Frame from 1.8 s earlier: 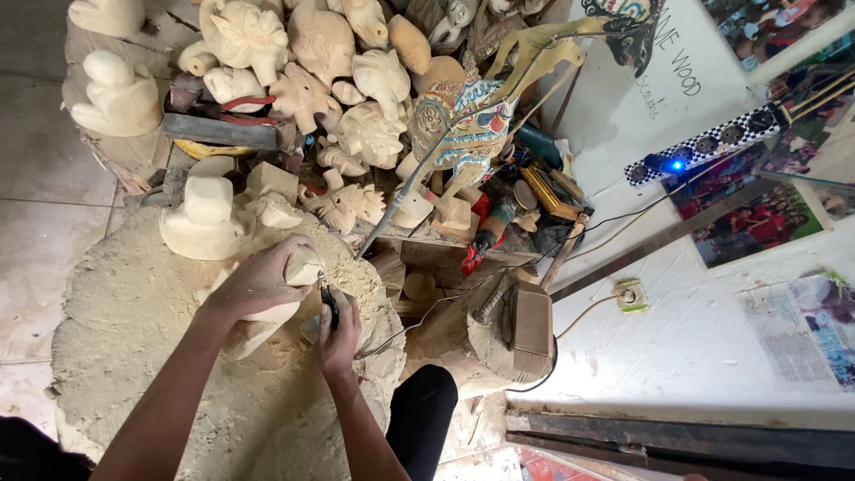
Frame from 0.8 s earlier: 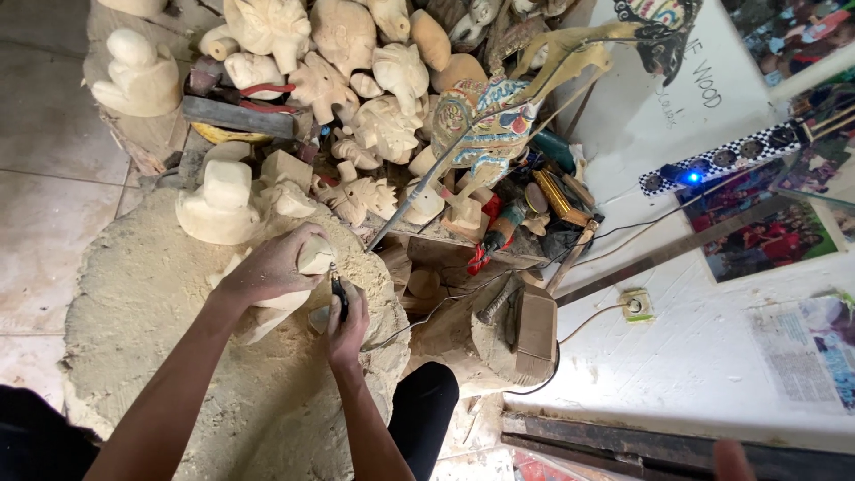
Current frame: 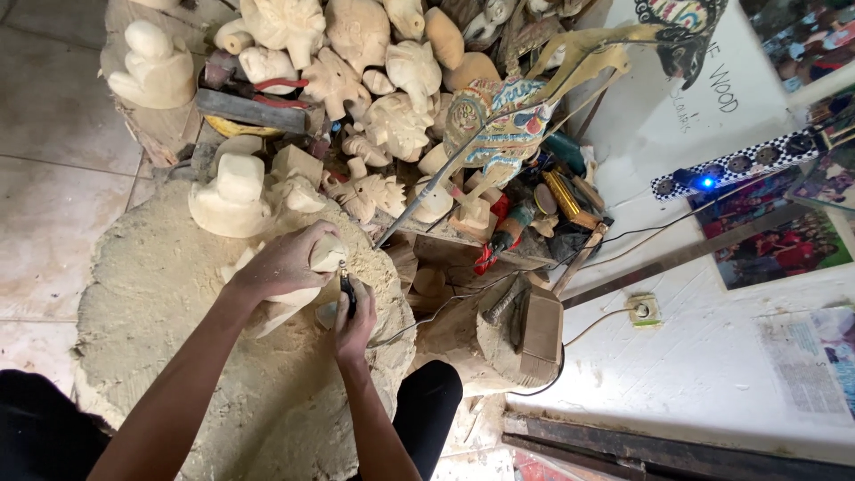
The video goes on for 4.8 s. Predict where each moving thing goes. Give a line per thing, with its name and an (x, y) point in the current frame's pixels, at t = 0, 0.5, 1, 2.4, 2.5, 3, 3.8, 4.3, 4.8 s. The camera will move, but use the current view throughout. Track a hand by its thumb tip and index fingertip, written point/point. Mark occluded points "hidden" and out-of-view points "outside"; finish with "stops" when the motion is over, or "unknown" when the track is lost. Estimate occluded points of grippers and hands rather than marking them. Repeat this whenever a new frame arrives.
pale carved wooden figure: (293, 287) (292, 289) (292, 291) (298, 292) (299, 292) (298, 292) (311, 280) (305, 279) (291, 275)
left hand: (336, 278)/(342, 237) (336, 281)/(342, 240) (336, 281)/(339, 238) (340, 286)/(342, 244) (340, 286)/(342, 245) (339, 285)/(342, 243) (339, 257)/(342, 232) (324, 257)/(338, 243) (323, 290)/(288, 244)

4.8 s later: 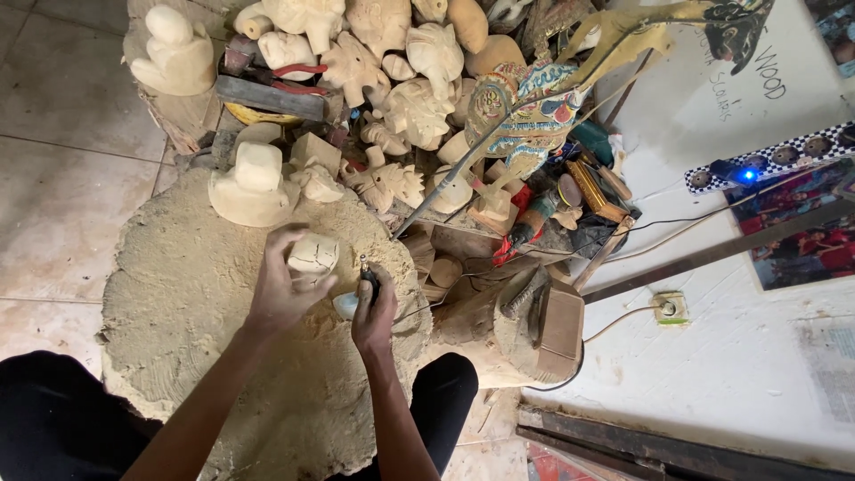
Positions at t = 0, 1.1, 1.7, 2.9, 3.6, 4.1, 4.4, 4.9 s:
pale carved wooden figure: (307, 265) (317, 253) (323, 249) (327, 250) (326, 251) (314, 273) (308, 267) (303, 274)
left hand: (340, 280)/(304, 233) (348, 269)/(348, 219) (353, 262)/(357, 219) (357, 265)/(363, 218) (355, 264)/(359, 219) (350, 270)/(357, 220) (342, 268)/(347, 210) (340, 270)/(345, 216)
right hand: (366, 282)/(366, 270) (363, 279)/(374, 264) (361, 279)/(371, 263) (364, 279)/(376, 263) (368, 276)/(380, 260) (370, 281)/(378, 264) (368, 280)/(373, 265) (363, 280)/(365, 266)

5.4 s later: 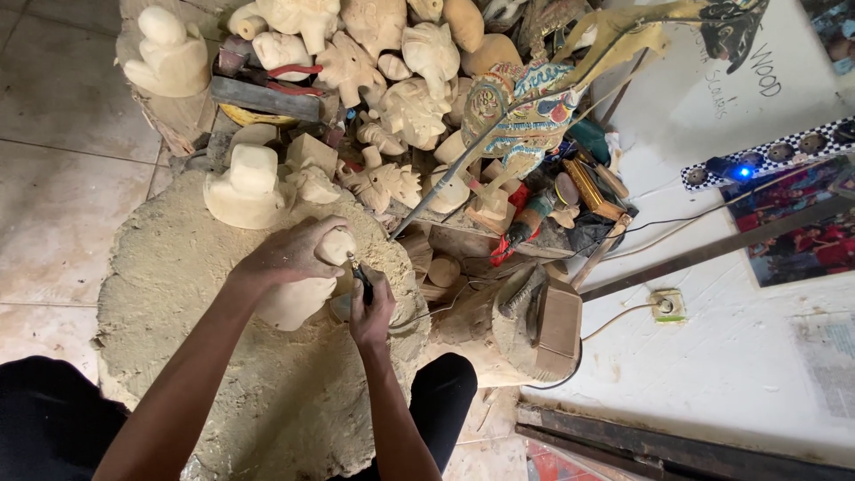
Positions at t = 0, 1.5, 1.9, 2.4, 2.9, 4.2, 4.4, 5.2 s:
left hand: (345, 282)/(351, 229) (342, 268)/(347, 223) (343, 268)/(348, 225) (343, 269)/(347, 224) (343, 265)/(345, 221) (338, 284)/(335, 220) (332, 290)/(329, 226) (328, 298)/(314, 232)

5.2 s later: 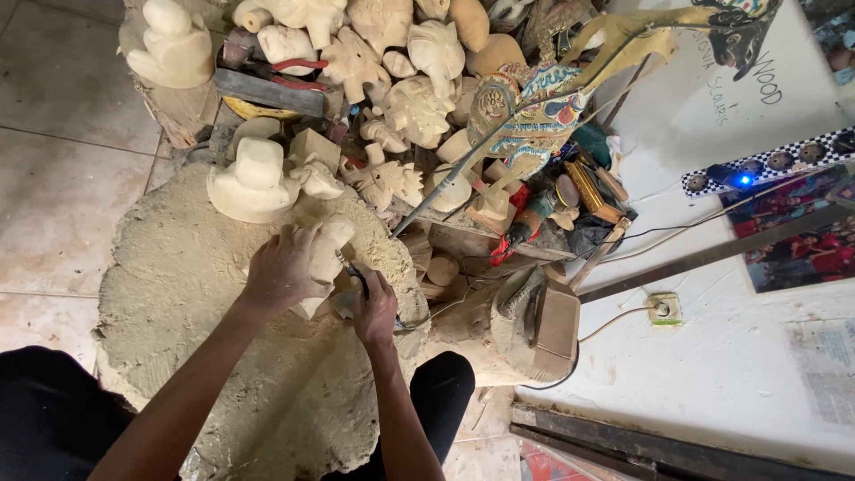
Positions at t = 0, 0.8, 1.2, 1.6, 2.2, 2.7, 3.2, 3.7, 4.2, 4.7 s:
pale carved wooden figure: (318, 263) (318, 262) (318, 266) (321, 265) (330, 265) (335, 252) stops
left hand: (331, 293)/(318, 227) (332, 288)/(316, 220) (332, 292)/(319, 222) (334, 288)/(318, 216) (341, 288)/(328, 223) (340, 280)/(349, 209) (340, 273)/(343, 207) stops
right hand: (351, 277)/(353, 272) (348, 277)/(347, 271) (349, 276)/(349, 269) (352, 276)/(351, 268) (359, 275)/(359, 265) (358, 269)/(361, 258) (360, 266)/(363, 253) stops

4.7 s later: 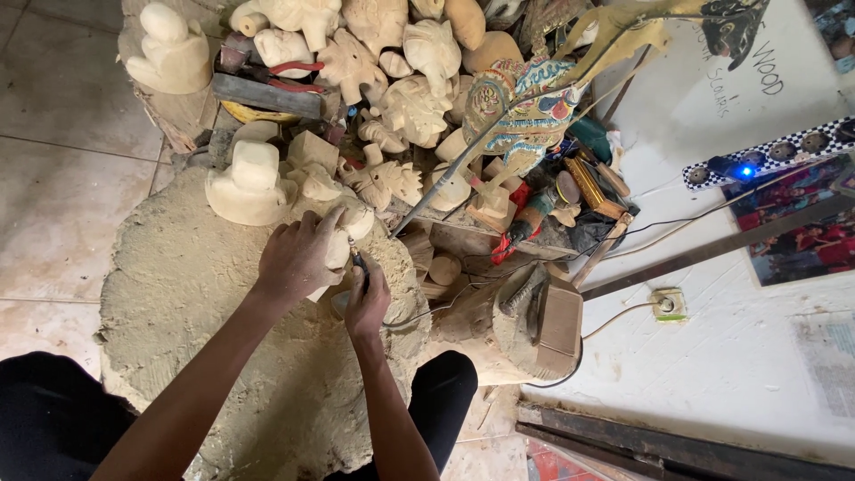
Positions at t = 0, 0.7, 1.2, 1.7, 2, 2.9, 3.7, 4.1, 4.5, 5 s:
left hand: (338, 274)/(339, 207) (339, 273)/(340, 207) (337, 270)/(336, 207) (338, 271)/(335, 203) (333, 270)/(333, 202) (333, 278)/(339, 205) (330, 272)/(337, 228) stops

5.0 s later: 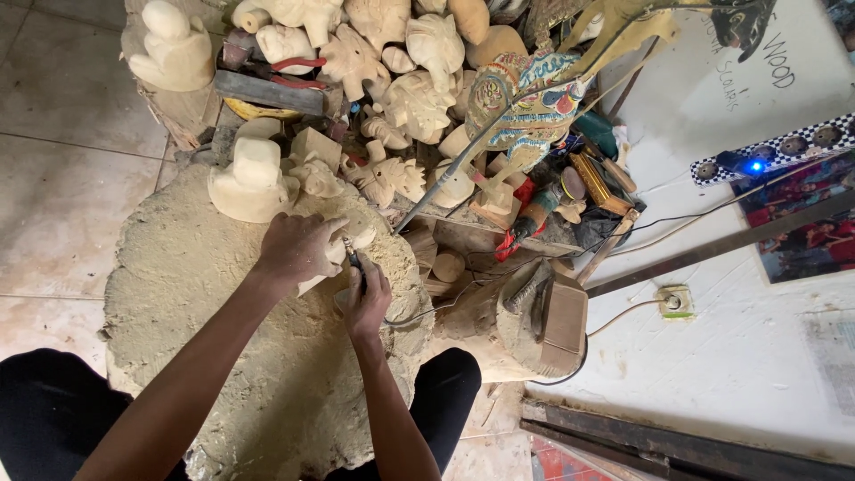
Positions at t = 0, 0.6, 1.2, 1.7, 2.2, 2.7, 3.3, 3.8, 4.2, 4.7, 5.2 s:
pale carved wooden figure: (331, 250) (332, 250) (326, 249) (322, 235) (327, 240) (326, 235) (325, 241) (323, 237) (324, 229) (330, 230) (331, 232)
left hand: (336, 267)/(343, 220) (336, 267)/(343, 220) (331, 265)/(336, 204) (339, 271)/(298, 217) (330, 278)/(328, 232) (325, 268)/(313, 225) (324, 270)/(309, 232) (322, 267)/(303, 229) (319, 257)/(313, 204) (331, 262)/(332, 222) (330, 263)/(333, 224)

